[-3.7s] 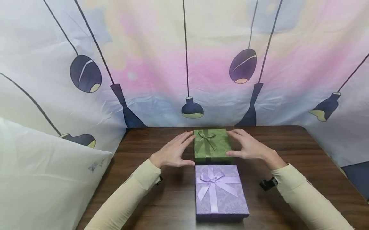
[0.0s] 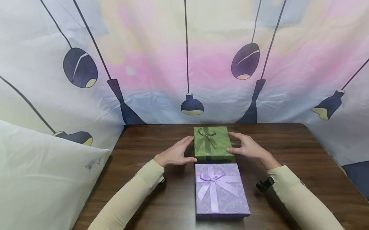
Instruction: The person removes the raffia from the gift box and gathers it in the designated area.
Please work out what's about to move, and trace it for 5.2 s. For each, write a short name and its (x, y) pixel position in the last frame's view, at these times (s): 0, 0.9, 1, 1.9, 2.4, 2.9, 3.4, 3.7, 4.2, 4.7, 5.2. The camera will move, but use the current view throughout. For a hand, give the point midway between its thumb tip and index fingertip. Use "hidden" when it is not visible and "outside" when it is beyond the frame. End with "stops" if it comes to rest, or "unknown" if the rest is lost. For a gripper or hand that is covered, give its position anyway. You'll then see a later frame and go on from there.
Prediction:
green gift box lid with ribbon bow: (213, 142) (213, 142) (213, 142) (213, 141) (213, 138) (210, 135) (208, 133) (205, 132) (203, 131) (200, 130) (196, 130)
left hand: (191, 149) (191, 148) (191, 148) (191, 146) (190, 144) (188, 141) (185, 140) (183, 139) (180, 139) (178, 138) (174, 139)
right hand: (223, 142) (223, 141) (224, 141) (225, 138) (225, 135) (224, 132) (221, 130) (219, 129) (215, 127) (214, 124) (211, 123)

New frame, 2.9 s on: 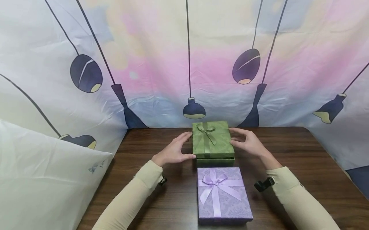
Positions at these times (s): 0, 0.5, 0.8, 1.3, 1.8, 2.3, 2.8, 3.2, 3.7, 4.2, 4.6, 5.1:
green gift box lid with ribbon bow: (212, 139) (210, 137) (207, 136) (205, 135) (202, 134) (198, 134) (195, 134) (192, 132) (189, 131) (185, 131) (182, 130) (180, 130)
left hand: (190, 144) (187, 143) (185, 143) (183, 142) (180, 141) (176, 142) (174, 141) (170, 138) (166, 134) (161, 131) (158, 129) (156, 127)
right hand: (226, 136) (222, 133) (221, 132) (217, 131) (216, 127) (213, 126) (209, 126) (207, 124) (205, 120) (201, 118) (198, 119) (196, 120)

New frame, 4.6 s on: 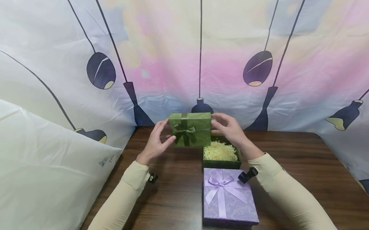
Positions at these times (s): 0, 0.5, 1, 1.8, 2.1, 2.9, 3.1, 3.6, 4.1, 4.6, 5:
green gift box lid with ribbon bow: (190, 130) (188, 129) (184, 130) (183, 131) (182, 132) (178, 133) (178, 133) (176, 138) (177, 141) (177, 143) (177, 146)
left hand: (167, 127) (165, 125) (158, 122) (156, 124) (157, 126) (154, 130) (155, 130) (153, 138) (154, 143) (154, 147) (154, 150)
right hand: (207, 119) (204, 120) (200, 120) (197, 127) (197, 129) (192, 132) (192, 133) (190, 138) (190, 142) (188, 146) (188, 149)

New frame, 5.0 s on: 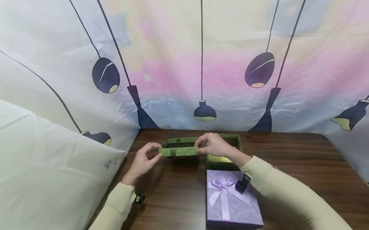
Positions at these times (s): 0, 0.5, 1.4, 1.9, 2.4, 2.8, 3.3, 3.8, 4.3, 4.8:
green gift box lid with ribbon bow: (179, 148) (180, 151) (180, 156) (181, 158) (179, 159) (179, 160) (180, 161) stops
left hand: (157, 152) (158, 156) (158, 159) (158, 160) (156, 163) (156, 167) (156, 172) (158, 175) stops
right hand: (190, 151) (191, 153) (190, 159) (190, 158) (189, 161) (190, 159) (195, 150) (204, 144) (208, 144) (211, 145)

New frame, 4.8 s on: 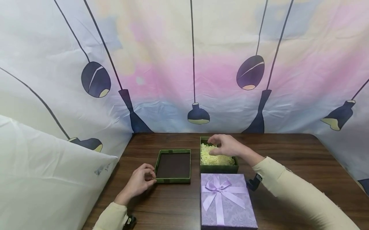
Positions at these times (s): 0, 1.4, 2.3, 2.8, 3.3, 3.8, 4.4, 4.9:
bunch of pale yellow raffia: (216, 158) (216, 158) (216, 158) (216, 158) (205, 150) stops
left hand: (150, 182) (182, 156) (198, 152) (201, 153) (200, 156) stops
right hand: (204, 148) (205, 152) (205, 156) (205, 156) (206, 156) (206, 157) (208, 160) (210, 162)

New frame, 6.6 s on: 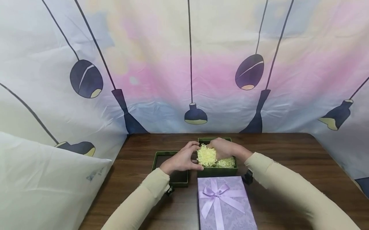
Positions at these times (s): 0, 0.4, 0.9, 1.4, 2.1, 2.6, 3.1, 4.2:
bunch of pale yellow raffia: (212, 158) (212, 156) (214, 152) (216, 149) (217, 145) (220, 142) (223, 139) (248, 136)
right hand: (207, 155) (210, 153) (212, 149) (216, 144) (217, 143) (220, 140) (224, 137) (250, 131)

